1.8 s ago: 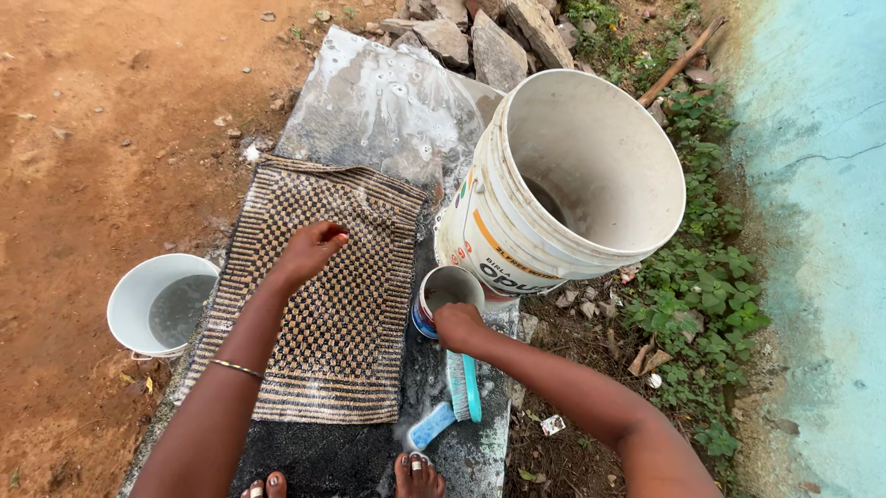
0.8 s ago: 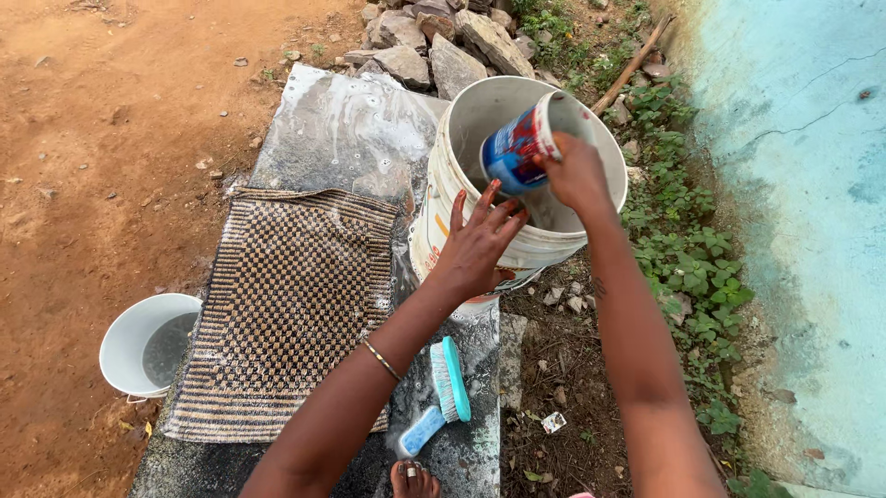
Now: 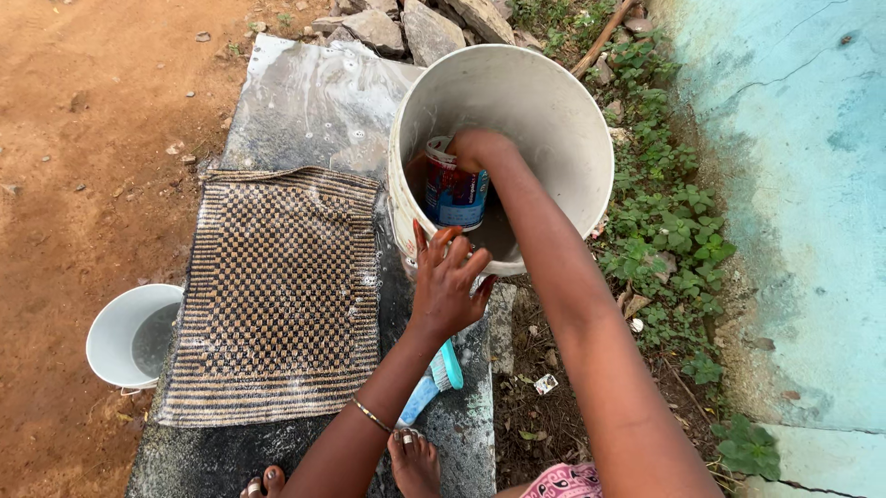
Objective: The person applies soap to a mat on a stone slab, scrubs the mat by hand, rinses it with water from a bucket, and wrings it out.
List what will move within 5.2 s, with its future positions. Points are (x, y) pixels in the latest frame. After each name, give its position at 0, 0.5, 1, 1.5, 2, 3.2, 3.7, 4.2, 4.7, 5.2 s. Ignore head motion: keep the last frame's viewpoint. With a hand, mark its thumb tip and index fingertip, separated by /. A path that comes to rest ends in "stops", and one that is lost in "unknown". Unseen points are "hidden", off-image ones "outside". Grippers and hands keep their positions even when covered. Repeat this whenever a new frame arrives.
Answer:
small blue and red plastic tub: (454, 184) (431, 205) (449, 230) (473, 225) (474, 221) (482, 171) (548, 186) (374, 410) (387, 399) (363, 389)
large white paint bucket: (498, 166) (490, 211) (490, 218) (496, 208) (496, 210) (505, 160) (456, 165) (493, 163) stops
left hand: (487, 282)/(480, 265) (458, 336)/(460, 328) (461, 342)/(462, 335) (462, 329)/(469, 325) (466, 326)/(470, 323) (499, 271)/(499, 239) (472, 275)/(486, 232) (295, 353)/(300, 342) (256, 386)/(221, 379) (304, 391)/(269, 360)
right hand: (466, 169)/(451, 164) (429, 225)/(416, 213) (418, 256)/(412, 236) (447, 252)/(453, 244) (454, 250)/(457, 246) (494, 189)/(486, 175) (592, 225)/(584, 195) (401, 436)/(398, 423) (393, 416)/(389, 406) (381, 401)/(375, 397)

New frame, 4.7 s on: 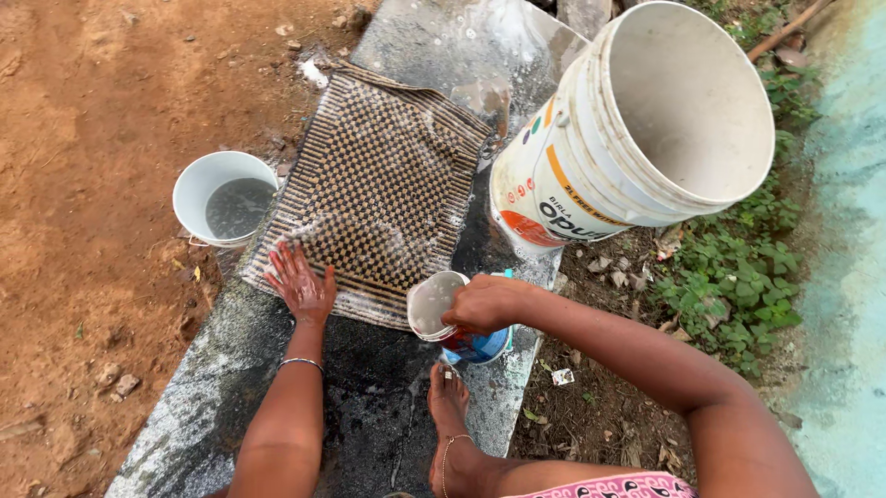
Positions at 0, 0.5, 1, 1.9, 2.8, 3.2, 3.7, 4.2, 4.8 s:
small blue and red plastic tub: (454, 318) (430, 302) (424, 315) (475, 245) (506, 254) stops
left hand: (326, 266)/(299, 247) (368, 286)/(347, 247) (351, 267)/(306, 241) (386, 301)/(349, 245) (389, 298)/(353, 244) (349, 299)/(286, 249) (346, 311)/(280, 256) (337, 302)/(275, 252) (340, 307)/(293, 258)
right hand: (463, 333)/(460, 323) (452, 316)/(445, 312) (431, 327)/(422, 320) (479, 255)/(494, 244) (492, 264)/(495, 263) (370, 251)/(373, 226) (373, 244)/(371, 216) (360, 227)/(362, 201) (315, 219)/(304, 198)

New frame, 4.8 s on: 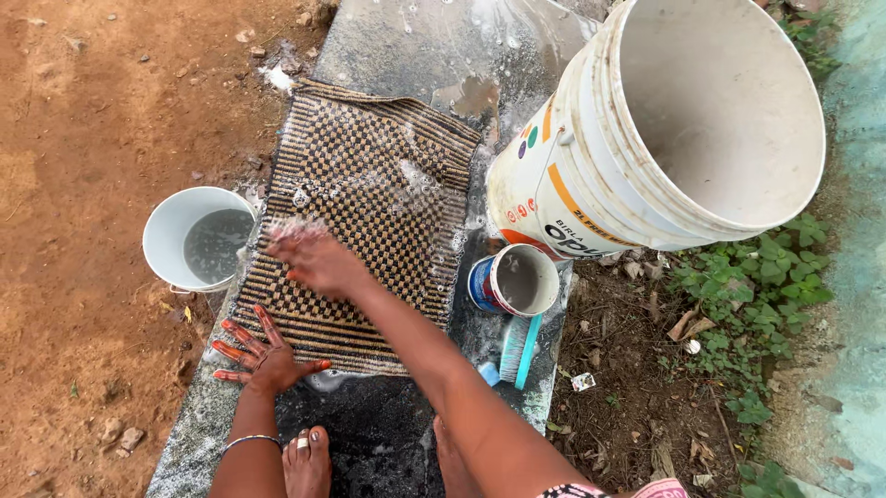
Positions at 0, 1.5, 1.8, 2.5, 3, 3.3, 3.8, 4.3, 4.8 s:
brown and black checkered mat: (363, 227) (363, 227) (363, 227) (363, 227) (363, 227) (363, 227) (363, 227) (364, 241) (351, 272)
left hand: (329, 363)/(270, 316) (327, 350)/(250, 311) (328, 353)/(252, 314) (327, 352)/(258, 325) (332, 357)/(271, 321) (333, 352)/(269, 332) (333, 352)/(261, 322) (269, 267)/(246, 274) (293, 285)/(248, 251)
right hand: (285, 276)/(270, 252) (368, 289)/(384, 244) (329, 306)/(318, 270) (360, 225)/(354, 199) (274, 300)/(251, 276) (354, 199)/(367, 162) (345, 196)/(354, 164) (418, 217)/(452, 198) (288, 274)/(285, 240)

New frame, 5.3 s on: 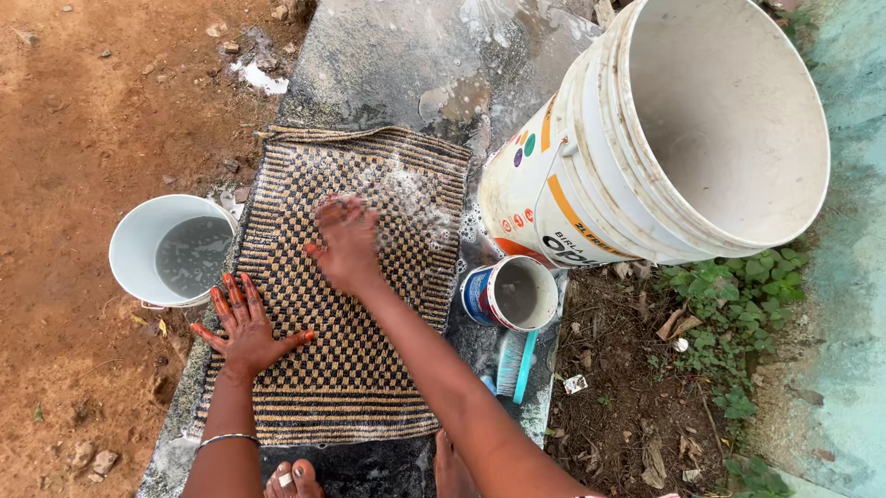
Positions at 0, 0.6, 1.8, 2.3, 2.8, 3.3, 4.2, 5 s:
small blue and red plastic tub: (509, 295) (509, 295) (257, 372) (313, 339) (503, 299) (501, 313) stops
left hand: (315, 333)/(242, 277) (342, 283)/(291, 263) (297, 357)/(290, 345) (316, 385)/(303, 375) (490, 327)/(489, 329) (263, 309)/(194, 295) (257, 345)/(204, 326) (259, 342)/(207, 325)
right hand: (303, 260)/(300, 225) (371, 214)/(374, 183) (327, 275)/(334, 229) (313, 303)/(323, 254) (324, 296)/(323, 258) (334, 267)/(355, 229) (253, 242)/(250, 216) (363, 181)/(384, 149)

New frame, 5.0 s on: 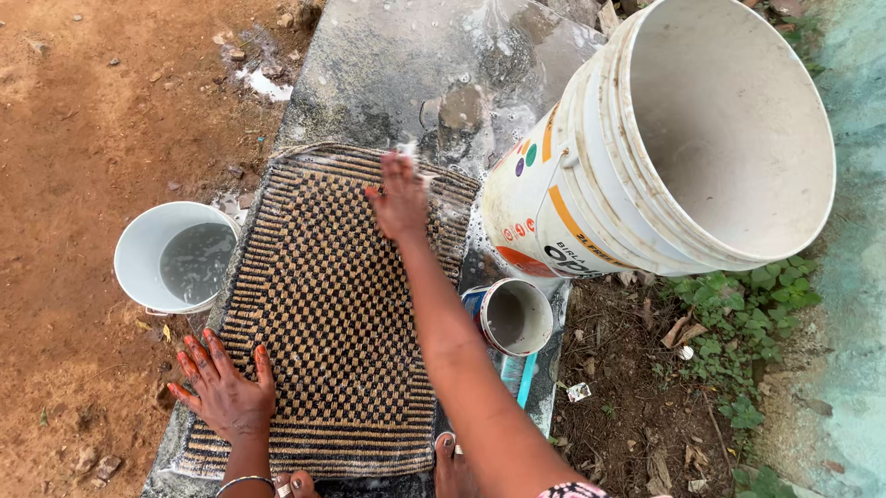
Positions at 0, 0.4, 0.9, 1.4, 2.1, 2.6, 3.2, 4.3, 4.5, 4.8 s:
brown and black checkered mat: (332, 307) (332, 307) (332, 307) (332, 307) (332, 307) (303, 327) (293, 280) (319, 278) (295, 274) (281, 259)
left hand: (259, 350)/(207, 332) (258, 346)/(205, 328) (263, 349)/(208, 330) (267, 346)/(212, 328) (282, 358)/(211, 359) (406, 395)/(371, 361) (330, 294)/(325, 299) (161, 128)/(147, 105) (90, 102)/(94, 115) (103, 70)/(101, 78)
right hand: (366, 186)/(388, 154) (298, 279)/(330, 239) (388, 250)/(430, 234) (414, 186)/(456, 169) (405, 306)/(455, 302) (382, 282)/(402, 257) (332, 398)/(335, 361) (425, 271)/(406, 265) (436, 262)/(418, 263) (407, 282)/(408, 258)

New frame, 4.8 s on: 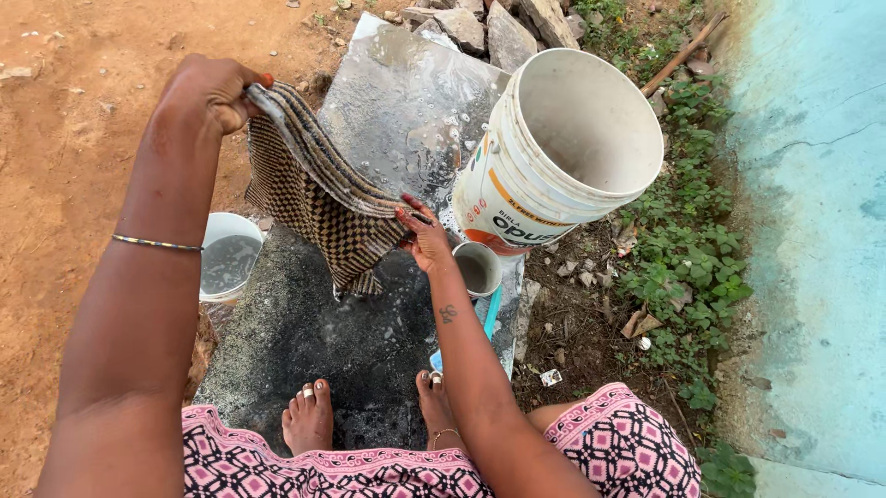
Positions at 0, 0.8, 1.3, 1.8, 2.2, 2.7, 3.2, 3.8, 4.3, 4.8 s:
small blue and red plastic tub: (475, 271) (475, 271) (475, 271) (475, 271) (475, 271) (475, 268) (434, 301) (481, 330) (480, 325) (459, 326)
brown and black checkered mat: (325, 194) (318, 140) (337, 136) (369, 152) (367, 214) stops
left hand: (260, 69)/(258, 73) outside (210, 6)/outside (263, 136)/(283, 127) (305, 253)/(308, 245) (364, 235)/(360, 231) (383, 234)/(383, 229) (386, 238)/(392, 237) (404, 253)/(408, 259) (380, 270)/(390, 269)
right hand: (404, 215)/(405, 203) (471, 113)/(472, 99) (493, 53)/(493, 43) (472, 182)/(465, 183) (416, 279)/(414, 272) (462, 280)/(462, 271) (408, 280)/(409, 267) (446, 319)/(445, 298) (460, 324)/(453, 315) (466, 336)/(460, 331)

